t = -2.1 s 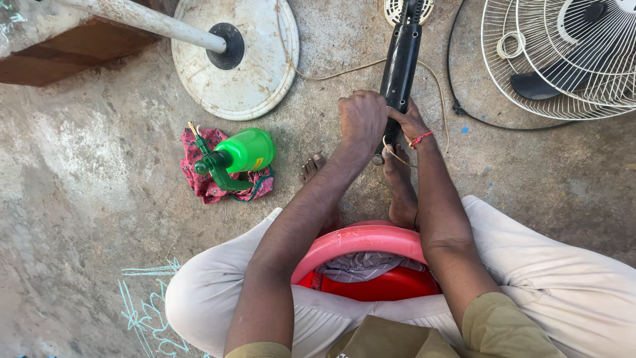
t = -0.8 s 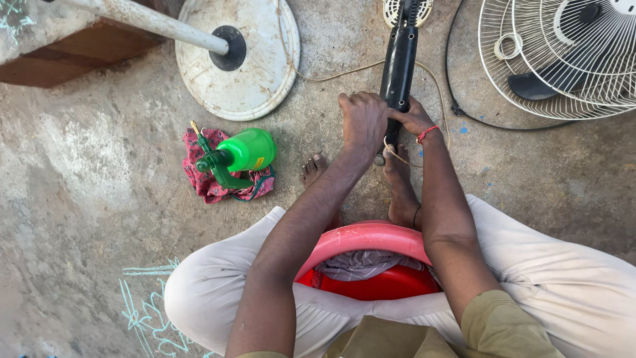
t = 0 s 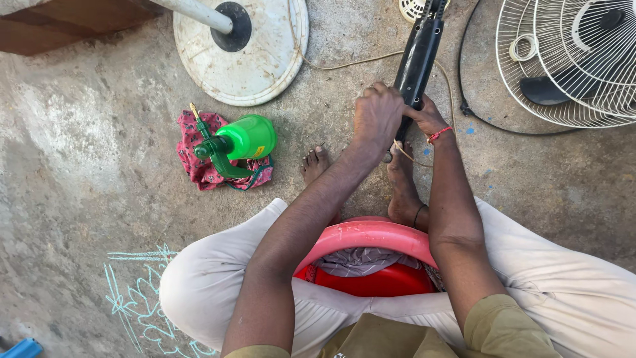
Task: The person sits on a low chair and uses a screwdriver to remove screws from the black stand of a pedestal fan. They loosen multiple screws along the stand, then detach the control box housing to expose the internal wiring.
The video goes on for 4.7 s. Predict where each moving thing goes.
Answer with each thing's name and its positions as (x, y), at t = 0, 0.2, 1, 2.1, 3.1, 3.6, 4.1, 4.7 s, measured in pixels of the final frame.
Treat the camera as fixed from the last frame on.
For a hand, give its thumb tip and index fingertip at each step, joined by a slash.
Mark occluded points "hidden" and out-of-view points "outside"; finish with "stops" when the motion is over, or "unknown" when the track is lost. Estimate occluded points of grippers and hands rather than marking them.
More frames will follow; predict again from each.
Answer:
black fan stand with motor and cord: (415, 68) (417, 68) (416, 71) (403, 75) (397, 73) (379, 70) (372, 60) (419, 64)
green and yellow screwdriver: hidden hidden hidden (364, 94) (333, 94) (365, 57) (386, 85) (315, 73)
cream and black control box cover: hidden hidden hidden hidden (411, 73) (394, 83) (387, 80) (405, 65)
left hand: (382, 103)/(376, 93) (392, 111)/(383, 95) (390, 112)/(377, 115) (345, 97)/(348, 80) (326, 98)/(318, 99) (346, 85)/(349, 75) (366, 103)/(368, 92) (318, 99)/(317, 89)
right hand: (398, 108)/(402, 95) (401, 107)/(405, 95) (401, 109)/(406, 97) (387, 103)/(397, 94) (399, 88)/(401, 81) (386, 114)/(413, 92) (384, 116)/(410, 93) (436, 84)/(414, 85)

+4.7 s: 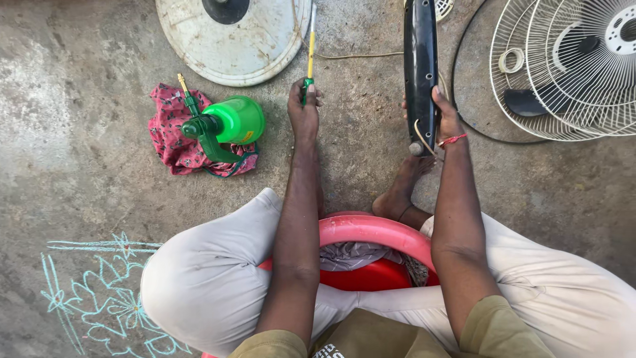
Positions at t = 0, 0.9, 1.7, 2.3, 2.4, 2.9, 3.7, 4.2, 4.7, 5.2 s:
black fan stand with motor and cord: (421, 65) (417, 71) (408, 81) (413, 81) (413, 82) (401, 83) (409, 75) (398, 79) (400, 95) (391, 111)
green and yellow screwdriver: (311, 60) (399, 64) (390, 76) (394, 68) (394, 68) (383, 81) (382, 59) (369, 64) (370, 80) (376, 96)
left hand: (312, 88)/(311, 78) (392, 92)/(393, 72) (399, 104)/(393, 80) (404, 102)/(397, 78) (404, 102)/(397, 78) (390, 106)/(385, 84) (414, 102)/(390, 70) (404, 114)/(378, 76) (396, 136)/(379, 97) (363, 130)/(372, 108)
right hand: (437, 88)/(412, 86) (434, 98)/(405, 91) (426, 107)/(404, 107) (430, 107)/(407, 105) (430, 107)/(407, 106) (420, 108)/(400, 109) (425, 105)/(404, 105) (413, 89)/(404, 85) (393, 71)/(411, 65) (386, 83)/(401, 73)

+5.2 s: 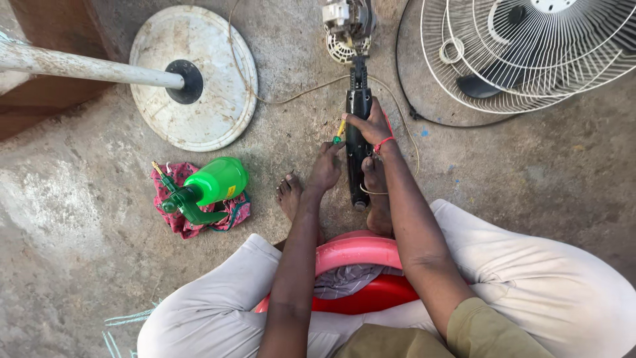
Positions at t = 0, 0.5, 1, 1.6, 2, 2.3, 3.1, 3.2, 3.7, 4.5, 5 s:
black fan stand with motor and cord: (358, 137) (355, 135) (354, 133) (359, 106) (353, 150) (348, 141) stops
green and yellow screwdriver: (341, 128) (313, 108) (327, 102) hidden hidden hidden hidden hidden hidden (334, 97) (329, 102)
left hand: (339, 161)/(341, 140) (298, 132)/(298, 117) (308, 125)/(314, 106) (346, 114)/(339, 110) (355, 116)/(351, 112) (347, 104)/(339, 101) (335, 100)/(331, 90) (337, 102)/(330, 100) (337, 109)/(331, 103) (326, 106)/(308, 97) (332, 113)/(309, 97)
right hand: (343, 115)/(356, 100) (341, 114)/(356, 98) (341, 114)/(353, 99) (343, 109)/(353, 99) (341, 113)/(352, 99) (336, 114)/(352, 103) (332, 114)/(351, 102) (333, 115)/(351, 103) (342, 114)/(340, 105) (331, 110)/(342, 105) (330, 112)/(341, 107)

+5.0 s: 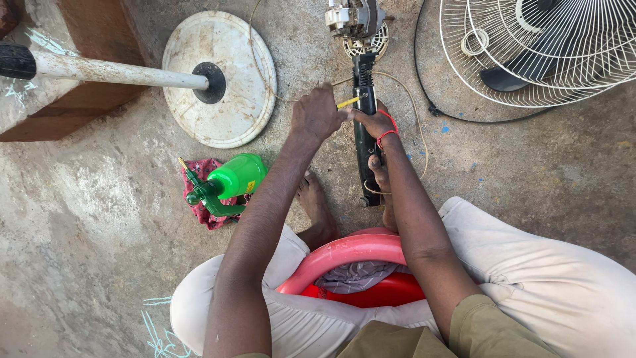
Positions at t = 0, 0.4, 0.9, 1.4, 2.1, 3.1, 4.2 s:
green and yellow screwdriver: (344, 103) (346, 102) (346, 104) (353, 100) (356, 96) (355, 96) (351, 99)
left hand: (346, 115)/(324, 99) (349, 114)/(324, 103) (351, 117)/(329, 102) (340, 110)/(333, 91) (345, 100)/(334, 101) (335, 98)/(332, 93) (337, 97)/(331, 101)
right hand: (348, 113)/(360, 108) (349, 112)/(359, 107) (351, 114)/(361, 110) (352, 111)/(358, 108) (369, 97)/(359, 98) (385, 118)/(384, 92) (385, 84)/(360, 103)

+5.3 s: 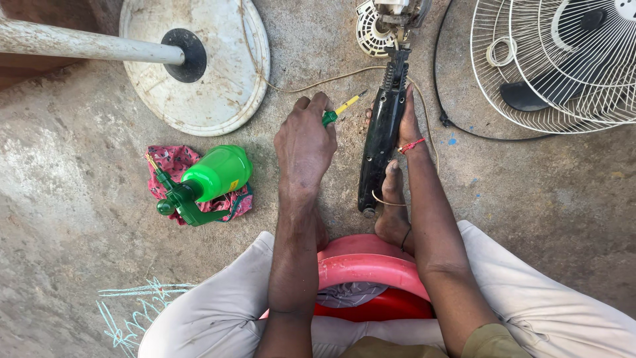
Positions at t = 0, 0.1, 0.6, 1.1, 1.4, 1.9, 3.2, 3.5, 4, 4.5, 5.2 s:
green and yellow screwdriver: (342, 108) (344, 108) (356, 110) (371, 107) (370, 106) (368, 104) (352, 102) (357, 104) (357, 99) (352, 103) (347, 102)
left hand: (329, 125)/(327, 112) (332, 127)/(328, 114) (339, 122)/(339, 108) (345, 113)/(348, 101) (361, 115)/(354, 112) (350, 110)/(345, 113) (335, 107)/(324, 103) (333, 106)/(333, 90) (340, 99)/(330, 89) (338, 101)/(326, 95) (339, 110)/(334, 87)
right hand: (416, 86)/(378, 97) (416, 86)/(378, 97) (403, 83)/(371, 96) (410, 84)/(377, 92) stops

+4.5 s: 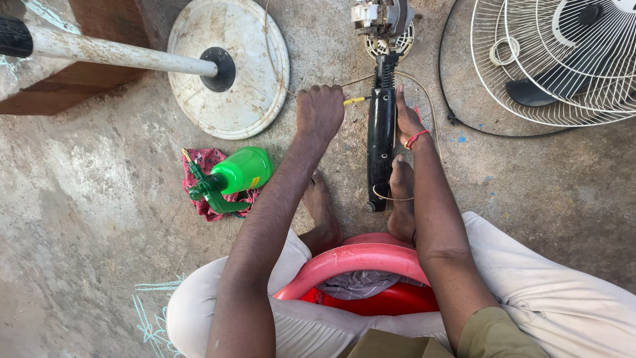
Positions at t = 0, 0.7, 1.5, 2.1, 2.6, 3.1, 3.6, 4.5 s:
black fan stand with motor and cord: (381, 139) (377, 139) (368, 148) (372, 139) (366, 144) stops
green and yellow screwdriver: (351, 101) (339, 104) (318, 141) (338, 154) (327, 164) (319, 159) (333, 155) (333, 155)
cream and black control box cover: hidden (395, 136) (400, 155) (397, 158) (386, 158) stops
left hand: (338, 101)/(329, 97) (340, 108)/(334, 89) (372, 147)/(341, 139) (389, 165)/(357, 150) (381, 164)/(354, 150) (343, 152)/(340, 148) (311, 173)/(308, 165) (298, 192)/(286, 208)
right hand: (403, 88)/(376, 103) (407, 86)/(391, 98) (410, 90)/(410, 103) (388, 103)/(434, 92) (429, 129)/(435, 117) (426, 149)/(434, 138) (429, 148)/(434, 142) (387, 129)/(387, 131)

